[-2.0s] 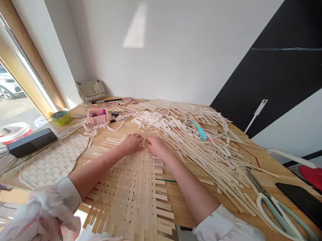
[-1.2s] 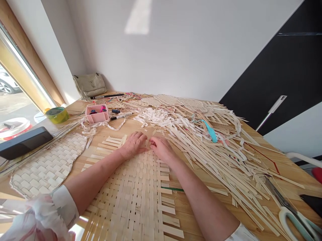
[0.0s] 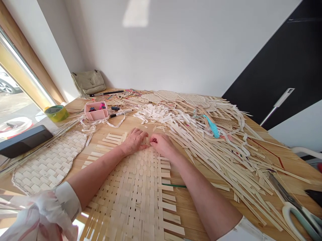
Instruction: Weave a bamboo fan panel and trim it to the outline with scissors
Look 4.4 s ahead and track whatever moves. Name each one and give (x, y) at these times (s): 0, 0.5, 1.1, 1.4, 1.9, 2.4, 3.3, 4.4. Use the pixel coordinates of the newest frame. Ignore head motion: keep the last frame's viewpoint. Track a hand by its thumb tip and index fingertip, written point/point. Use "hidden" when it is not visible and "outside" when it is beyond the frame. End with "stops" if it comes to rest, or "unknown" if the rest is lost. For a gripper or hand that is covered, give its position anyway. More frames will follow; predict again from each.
right hand: (152, 143)/(150, 144) (153, 144)/(151, 146) (152, 144)/(147, 140) (150, 142)/(146, 140) (149, 143)/(146, 143) (151, 141)/(148, 141) (160, 140)/(155, 139) (160, 143)/(154, 142)

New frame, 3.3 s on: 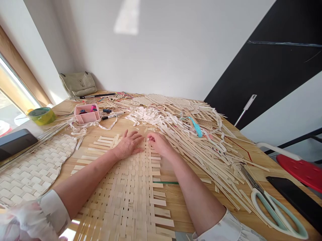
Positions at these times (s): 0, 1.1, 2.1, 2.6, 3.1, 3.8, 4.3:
left hand: (142, 150)/(144, 139) (143, 151)/(145, 139) (144, 151)/(145, 142) (144, 150)/(146, 143) (145, 151)/(154, 146) (148, 153)/(153, 149) (143, 142)/(149, 142)
right hand: (151, 141)/(146, 140) (151, 144)/(146, 143) (151, 145)/(149, 146) (153, 145)/(151, 146) stops

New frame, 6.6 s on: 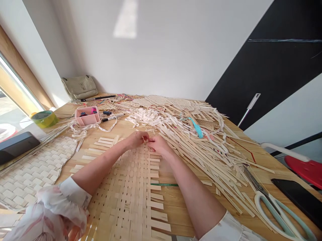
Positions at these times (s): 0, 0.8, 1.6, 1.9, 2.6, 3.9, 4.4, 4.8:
left hand: (140, 140)/(148, 141) (146, 140)/(148, 142) (143, 141)/(148, 141) (147, 141)/(149, 143) stops
right hand: (144, 140)/(145, 144) (150, 143)/(147, 144) (151, 144)/(146, 143) (150, 144)/(146, 145) (150, 150)/(152, 149) (150, 152)/(151, 152) (148, 154)/(152, 153) (147, 154)/(153, 154)

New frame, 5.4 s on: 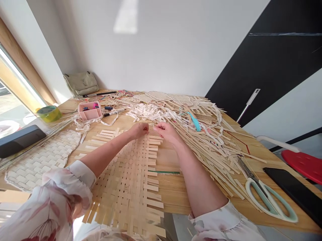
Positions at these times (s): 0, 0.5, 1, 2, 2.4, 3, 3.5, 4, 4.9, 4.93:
left hand: (147, 132)/(147, 133) (145, 127)/(146, 128) (144, 128)/(144, 129) (147, 126)/(145, 129) (148, 125)/(147, 128) (144, 127)/(147, 127) (144, 129)/(148, 129) (143, 131)/(148, 132) stops
right hand: (154, 128)/(155, 130) (157, 138)/(162, 134) (143, 137)/(146, 139) (146, 137)/(147, 137) (153, 134)/(154, 133) (148, 139)/(155, 138) (148, 140)/(153, 142) (147, 141)/(151, 143) (147, 144)/(154, 138) (147, 144)/(154, 138)

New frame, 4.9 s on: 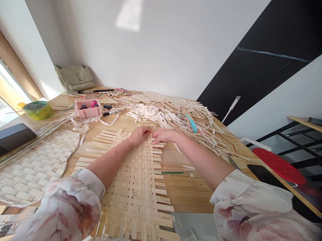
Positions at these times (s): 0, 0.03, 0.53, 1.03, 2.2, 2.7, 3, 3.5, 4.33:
woven bamboo panel with loose strip ends: (133, 173) (133, 173) (134, 173) (133, 173) (131, 173) (133, 173) (133, 172) (130, 171) (133, 162)
left hand: (147, 133)/(152, 134) (147, 133)/(152, 134) (149, 134)/(152, 134) (147, 135)/(152, 133) (146, 133)/(151, 131) (115, 138)/(119, 135) (111, 149)/(115, 141) (115, 159)/(116, 143) (121, 164)/(122, 148)
right hand: (150, 146)/(158, 139) (150, 145)/(158, 140) (148, 142)/(153, 143) (146, 147)/(155, 140) (146, 140)/(151, 142) (148, 140)/(155, 142) (156, 138)/(154, 135) (149, 154)/(150, 142) (152, 158)/(151, 145)

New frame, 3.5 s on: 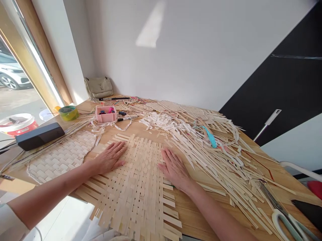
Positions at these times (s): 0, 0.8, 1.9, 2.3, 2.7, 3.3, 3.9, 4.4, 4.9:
woven bamboo panel with loose strip ends: (138, 176) (142, 168) (141, 170) stops
left hand: (125, 162)/(127, 147) (130, 167)/(132, 152) (104, 195)/(116, 175) (105, 199)/(112, 184) (105, 200)/(114, 183) (104, 200)/(114, 180) (106, 200)/(116, 180) unknown
right hand: (158, 162)/(160, 151) (161, 167)/(161, 154) (164, 192)/(162, 171) (162, 188)/(162, 170) stops

